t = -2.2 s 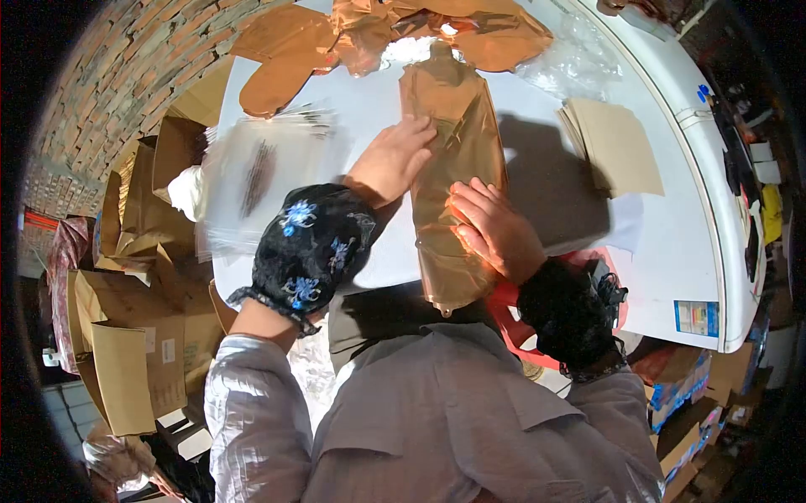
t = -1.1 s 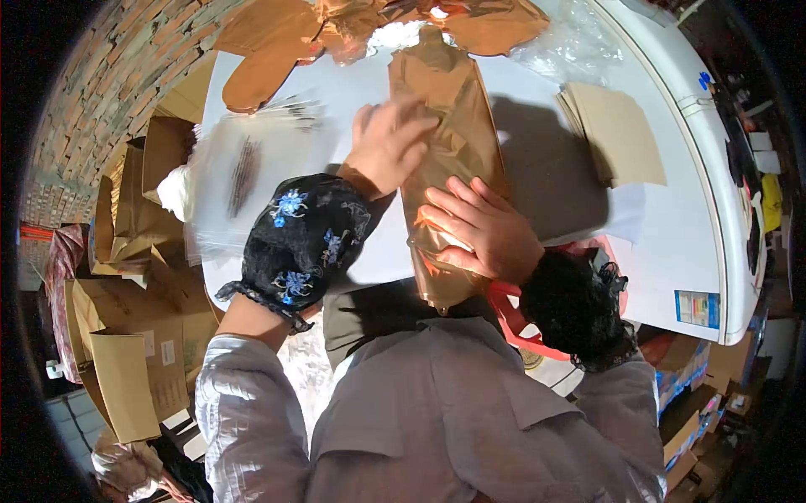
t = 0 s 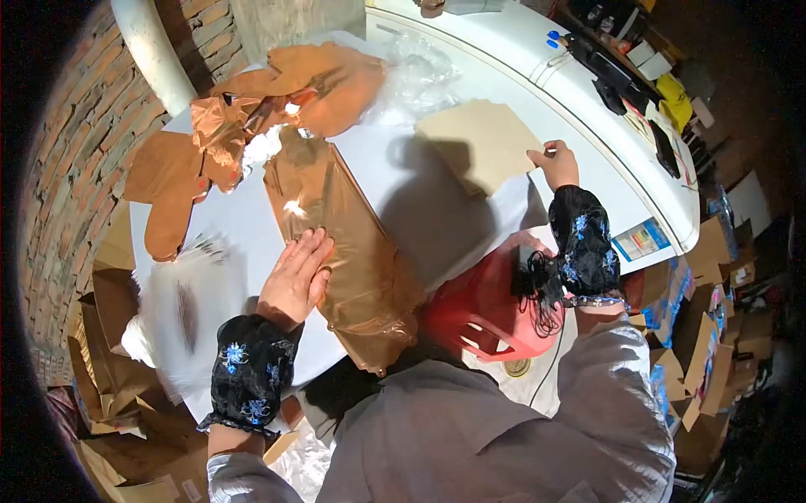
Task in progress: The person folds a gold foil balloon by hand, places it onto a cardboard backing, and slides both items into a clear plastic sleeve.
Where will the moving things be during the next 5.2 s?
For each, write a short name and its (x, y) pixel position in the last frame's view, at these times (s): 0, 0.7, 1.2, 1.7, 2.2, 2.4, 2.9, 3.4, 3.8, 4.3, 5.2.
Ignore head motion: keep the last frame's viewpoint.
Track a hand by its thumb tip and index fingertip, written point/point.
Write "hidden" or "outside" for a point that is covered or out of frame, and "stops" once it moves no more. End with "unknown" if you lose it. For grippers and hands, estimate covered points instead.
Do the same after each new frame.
right hand: (528, 152)/(547, 145) (546, 147)/(552, 146) (552, 152)/(556, 150) (536, 157)/(551, 150) (491, 132)/(483, 113) (482, 126)/(486, 111) (478, 113)/(474, 105) (481, 113)/(475, 109) (480, 116)/(482, 109) (480, 115)/(486, 115) (504, 200)/(482, 156)

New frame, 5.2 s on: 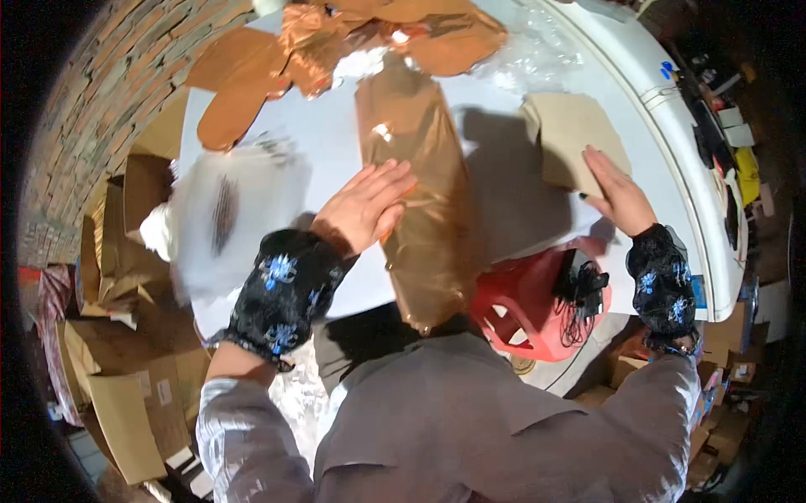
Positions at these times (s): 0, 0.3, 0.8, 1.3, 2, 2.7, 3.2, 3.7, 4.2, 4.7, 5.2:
gold foil balloon: (421, 189) (422, 191) (427, 191) (424, 191) (423, 239) (423, 237) (418, 226) (419, 228) stops
tan cardboard backing card: (578, 141) (580, 139) (574, 144) (574, 133) (401, 147) (404, 148) (404, 153) stops
left hand: (396, 209)/(410, 177) (394, 208)/(411, 178) (395, 208)/(410, 176) (395, 208)/(410, 177) (397, 213)/(396, 198) (402, 213)/(399, 196) (389, 252)/(400, 224) (387, 255)/(399, 226) (401, 279)/(403, 227) (399, 294)/(412, 236) (388, 247)/(401, 211)
right hand: (591, 201)/(587, 152) (607, 189)/(598, 154) (585, 202)/(580, 165) (605, 172)/(591, 143) (407, 189)/(401, 162) (417, 172)/(407, 159) (415, 175)/(402, 159) stops

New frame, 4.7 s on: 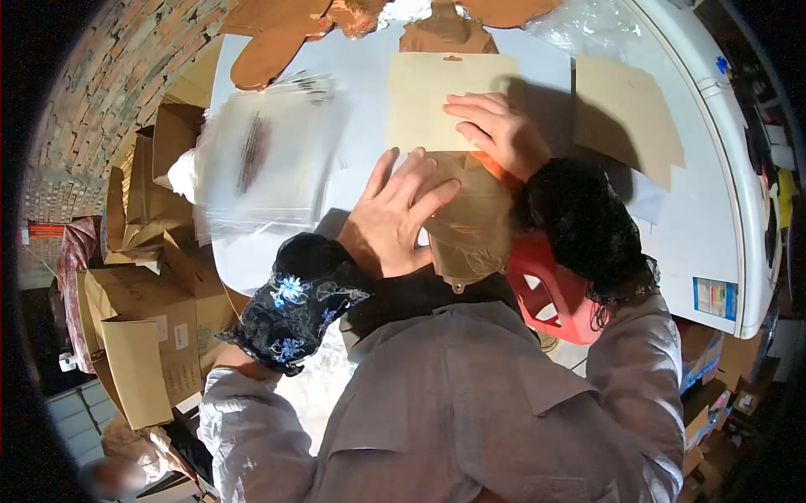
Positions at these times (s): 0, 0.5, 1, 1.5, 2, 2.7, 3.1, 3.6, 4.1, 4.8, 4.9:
gold foil balloon: (463, 176) (466, 180) (467, 179) (476, 114) (471, 105) (461, 99) stops
tan cardboard backing card: (452, 103) (452, 103) (454, 102) (411, 85) (397, 78) stops
left hand: (434, 245)/(456, 182) (428, 192)/(446, 153) (425, 174)/(445, 153) (428, 138)/(422, 129) (415, 126)/(412, 121) (422, 125)/(423, 113) (420, 112)/(406, 105) (411, 114)/(394, 100) (409, 130)/(401, 103) (455, 177)/(471, 138) (457, 180)/(469, 139)
right hand: (465, 126)/(450, 109) (467, 125)/(454, 105) (473, 114)/(456, 101) (493, 72)/(473, 84) (546, 57)/(506, 70) (506, 114)/(502, 96) (502, 117)/(503, 93) (497, 120)/(515, 107) (496, 118)/(505, 97) stops

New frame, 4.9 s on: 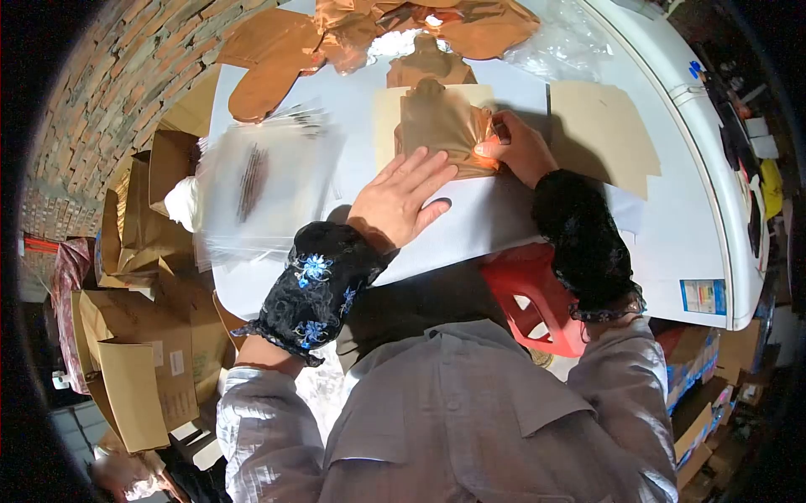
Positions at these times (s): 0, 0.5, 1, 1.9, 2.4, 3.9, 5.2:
gold foil balloon: (442, 128) (445, 128) (445, 125) (443, 123) (441, 123) (430, 74) (430, 74)
tan cardboard backing card: (387, 124) (387, 124) (387, 124) (387, 124) (385, 113) (432, 134) hidden
right hand: (477, 148)/(490, 126) (442, 226)/(446, 160) (465, 216)/(478, 155) (489, 111)/(490, 81) (479, 88)/(476, 79) (439, 156)/(439, 128) unknown

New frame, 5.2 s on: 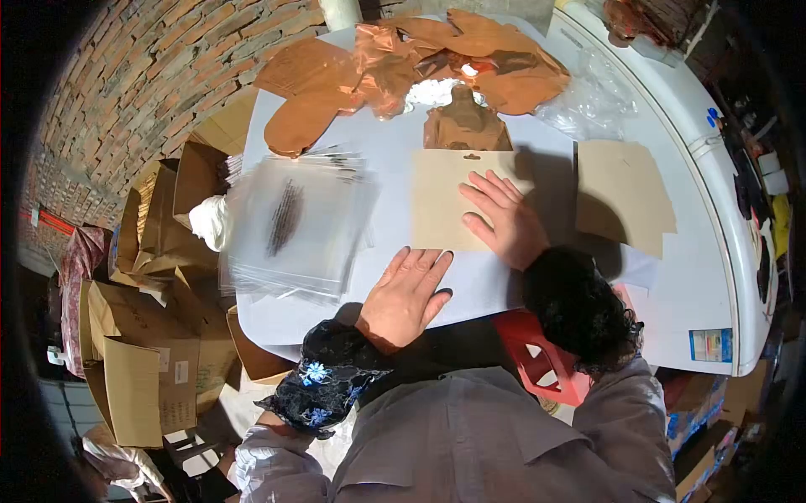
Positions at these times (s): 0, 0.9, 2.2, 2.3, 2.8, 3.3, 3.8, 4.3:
gold foil balloon: (466, 131) (466, 131) (466, 139) (466, 137) (466, 137) (479, 149) (470, 189) (471, 190)
tan cardboard backing card: hidden (471, 199) (472, 211) (472, 211) (473, 212) (475, 214) (465, 251) (465, 245)
left hand: (447, 296)/(448, 257) (460, 199)/(465, 174) (455, 204)/(458, 177) unknown

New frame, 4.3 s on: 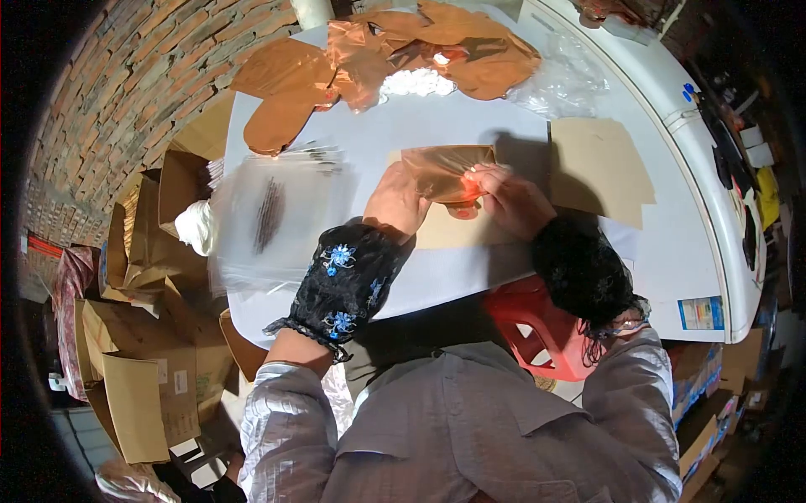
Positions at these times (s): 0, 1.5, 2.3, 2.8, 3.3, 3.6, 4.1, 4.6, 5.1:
gold foil balloon: (447, 174) (446, 172) (448, 170) (437, 171) (440, 171) (450, 170) (452, 179) (460, 180) (467, 179)
left hand: (427, 196)/(426, 170) (413, 200)/(414, 167) (429, 193)/(415, 171) (428, 194)/(418, 170) (426, 191)/(417, 169) (444, 182)/(443, 152) (443, 187)/(446, 156) (443, 194)/(444, 162) (442, 184)/(444, 155)
right hand: (488, 192)/(474, 176) (458, 213)/(454, 196) (457, 211)/(466, 178) (435, 208)/(450, 167) (447, 198)/(461, 155) (452, 195)/(462, 156) (441, 183)/(456, 145) (464, 178)/(484, 144) (473, 274)/(484, 224)

